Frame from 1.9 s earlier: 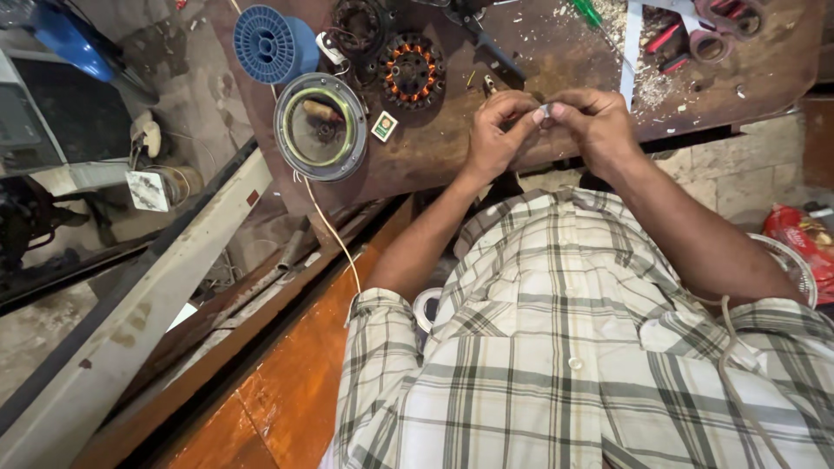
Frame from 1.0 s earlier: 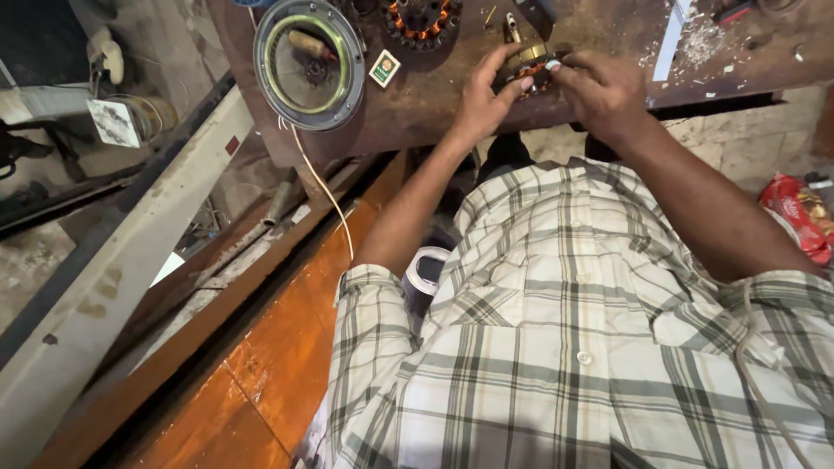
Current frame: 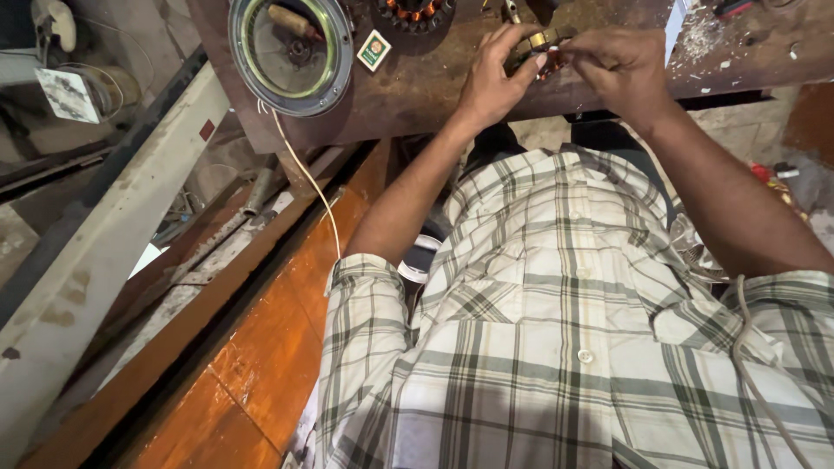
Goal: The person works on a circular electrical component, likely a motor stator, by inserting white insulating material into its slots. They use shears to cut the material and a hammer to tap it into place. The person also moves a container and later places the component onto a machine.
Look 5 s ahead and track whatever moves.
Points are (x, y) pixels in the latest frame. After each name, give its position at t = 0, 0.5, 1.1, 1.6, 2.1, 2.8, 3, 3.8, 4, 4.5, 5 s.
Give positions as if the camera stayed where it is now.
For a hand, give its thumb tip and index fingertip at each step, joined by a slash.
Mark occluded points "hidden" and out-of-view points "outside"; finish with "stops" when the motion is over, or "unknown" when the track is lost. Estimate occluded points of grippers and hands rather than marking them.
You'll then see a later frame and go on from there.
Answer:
copper-wound stator with shaft: (537, 50) (540, 46) (527, 50) (539, 83) (535, 125) (533, 101) (530, 98) (529, 101) (511, 85) (554, 50) (609, 49)
left hand: (541, 58)/(537, 28) (543, 56)/(538, 33) (539, 57)/(538, 33) (537, 106)/(532, 64) (530, 152)/(521, 118) (528, 120)/(530, 88) (526, 117)/(524, 84) (526, 127)/(535, 88) (502, 125)/(448, 48) outside outside
right hand: (577, 58)/(567, 49) (573, 59)/(563, 54) (558, 55)/(560, 45) (554, 89)/(573, 50) (557, 130)/(555, 108) (550, 107)/(551, 78) (551, 104)/(551, 75) (538, 61)/(529, 54) (519, 50)/(517, 37) (551, 143)/(586, 34) (553, 124)/(667, 41)

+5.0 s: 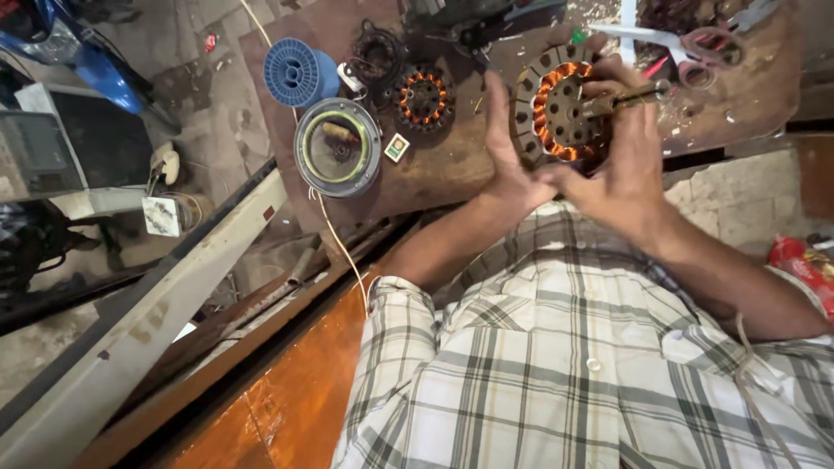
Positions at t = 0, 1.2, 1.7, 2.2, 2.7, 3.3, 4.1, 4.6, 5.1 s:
copper-wound stator with shaft: (568, 111) (566, 86) (585, 108) (565, 122) (579, 108) (626, 70) (586, 102) (615, 135) (645, 134)
left hand: (484, 80)/(566, 50) (614, 140)/(510, 48) (591, 152)/(517, 80) (524, 148)/(538, 60) (553, 136)/(555, 57) (637, 143)/(565, 53) (596, 190)/(475, 42) (639, 218)/(494, 66) (564, 247)/(475, 84)
right hand: (540, 167)/(606, 100) (614, 79)/(565, 63) (631, 91)/(584, 54) (582, 163)/(601, 94) (591, 151)/(622, 82) (682, 52)/(605, 40) (619, 188)/(586, 161) (602, 191)/(602, 140) (638, 212)/(599, 201)

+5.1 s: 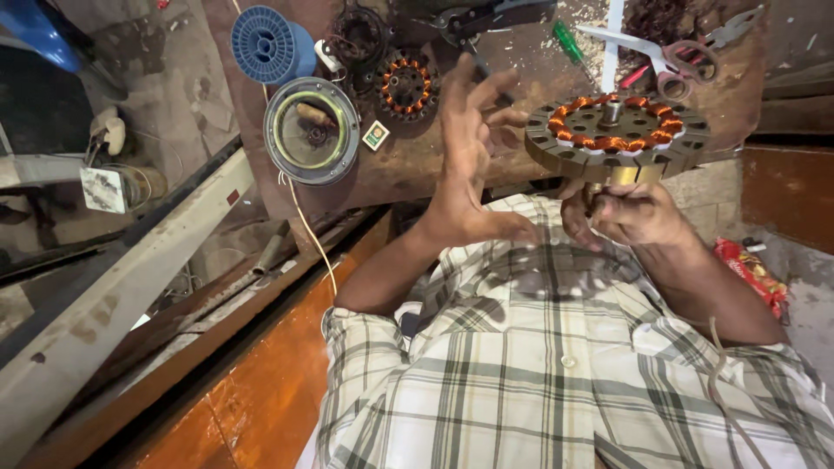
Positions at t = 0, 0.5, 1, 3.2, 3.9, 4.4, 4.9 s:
copper-wound stator with shaft: (615, 133) (587, 149) (563, 148) (414, 113) stops
clear plastic jar: hidden hidden hidden hidden (391, 216) (328, 177) (363, 160)
yellow jar lid: hidden hidden hidden hidden (392, 229) (341, 169) (365, 182)
left hand: (537, 241)/(457, 71) (538, 239)/(489, 80) (479, 159)/(500, 96) (439, 104)/(423, 117) (429, 235)/(355, 230) (366, 169)/(312, 163) (405, 200)/(335, 162)
right hand: (604, 208)/(569, 196) (571, 210)/(574, 136) (582, 202)/(569, 136) (514, 161)/(501, 125) (463, 217)/(445, 192) (343, 217)/(333, 153) (385, 187)/(336, 192)

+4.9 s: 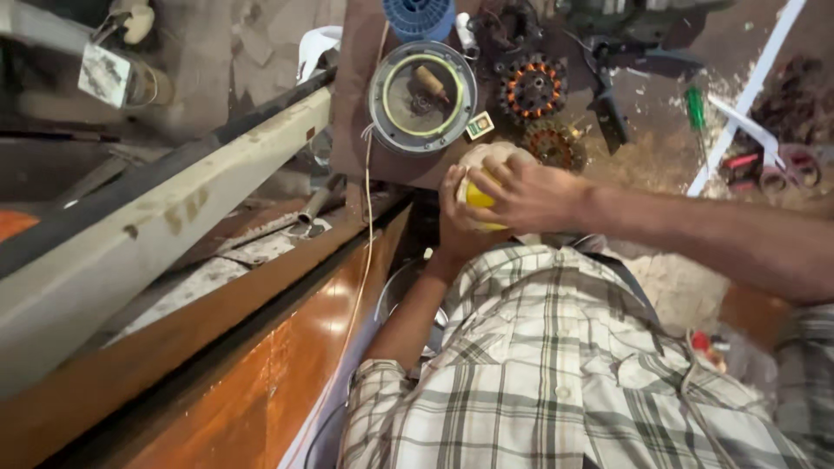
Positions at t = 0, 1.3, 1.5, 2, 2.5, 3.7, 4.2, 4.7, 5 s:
clear plastic jar: (495, 180) (525, 182) (516, 178) (476, 172) stops
yellow jar lid: (482, 198) (658, 156) stops
pink-handled scissors: (769, 143) (769, 143) (769, 143) (769, 143) (769, 143) (683, 219) (721, 238) (718, 241) (709, 242)
bunch of white insulation pieces: hidden (561, 185) (654, 150) stops
left hand: (516, 228)/(470, 172) (569, 214)/(518, 176) (541, 205)/(486, 167) (513, 237)/(481, 213) (639, 190)/(647, 169) (690, 189)/(692, 181) (693, 203)/(707, 185) (660, 158)/(688, 135) (670, 136)/(679, 114)
right hand: (512, 213)/(466, 201) (573, 201)/(565, 181) (653, 155)/(649, 140) (657, 177)/(665, 148) (644, 196)/(633, 168) (647, 257)/(693, 205) (682, 255)/(707, 235) (680, 257)/(707, 237) (675, 256)/(701, 236)

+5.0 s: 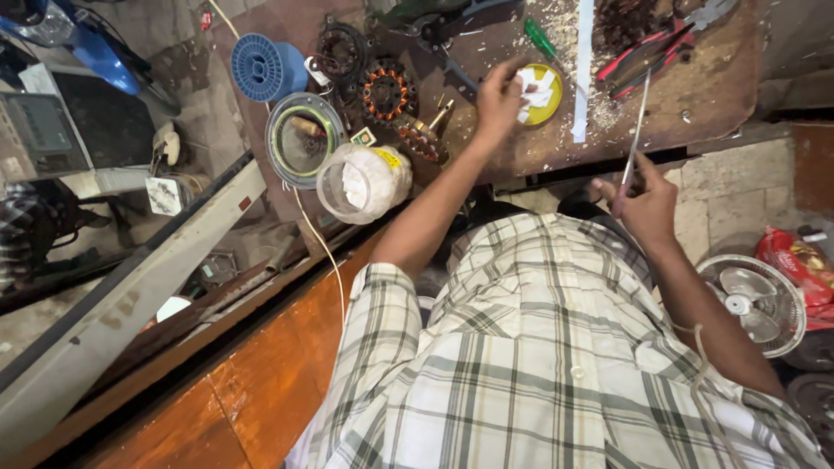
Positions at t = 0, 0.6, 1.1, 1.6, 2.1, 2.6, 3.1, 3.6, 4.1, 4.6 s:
pink-handled scissors: (632, 154) (601, 158) (590, 151) (589, 150) (617, 157) (606, 168) (608, 164) (602, 169) (594, 160) (598, 158)
short white insulation strip: hidden (558, 100) (568, 110) (575, 117) (566, 110) (576, 97) (565, 104) (569, 112) (576, 123) (589, 134)
left hand: (526, 71)/(529, 45) (562, 100)/(571, 83) (572, 112)/(578, 95) (577, 119)/(581, 107) (574, 108)/(578, 91) (578, 92)/(584, 73) (567, 106)/(574, 87) (574, 113)/(582, 96) (575, 118)/(577, 107) (586, 135)/(589, 124)
right hand: (596, 183)/(623, 150) (572, 199)/(599, 158) (563, 207)/(587, 156) (556, 201)/(586, 142) (580, 189)/(610, 153) (574, 203)/(603, 169) (575, 200)/(604, 164) (567, 197)/(602, 150) (564, 210)/(593, 160) (564, 204)/(590, 150)

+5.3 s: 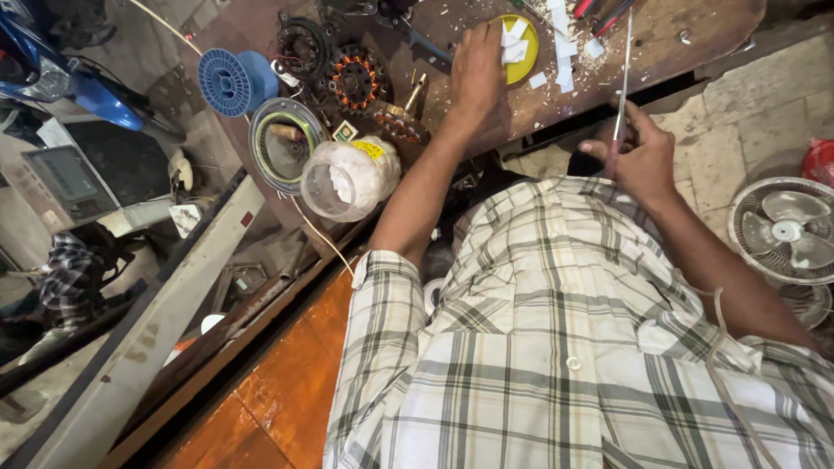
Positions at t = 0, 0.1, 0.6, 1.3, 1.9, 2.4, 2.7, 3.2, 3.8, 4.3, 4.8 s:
pink-handled scissors: (622, 104) (621, 102) (617, 105) (582, 106) (580, 102) (579, 97) (572, 94) (583, 103) (571, 109) (575, 109) (598, 113)
short white insulation strip: hidden hidden hidden (533, 59) (543, 62) (538, 64) (542, 63) (547, 63) (555, 71) (554, 84) (546, 80)
left hand: (498, 51)/(502, 9) (489, 48)/(500, 3) (499, 31)/outside (540, 64)/(544, 48) (544, 71)/(551, 58) (546, 72)/(548, 62) (548, 71)/(553, 61) (559, 64)/(558, 68) (550, 69)/(552, 56) (557, 84)/(560, 71) (546, 72)/(544, 47)
right hand: (585, 146)/(614, 102) (582, 145)/(612, 101) (581, 150)/(612, 105) (557, 167)/(579, 111) (553, 169)/(579, 106) (549, 163)/(578, 96) (542, 168)/(565, 96) (550, 152)/(573, 93) (546, 171)/(570, 106) (548, 175)/(570, 106) (568, 164)/(596, 114)

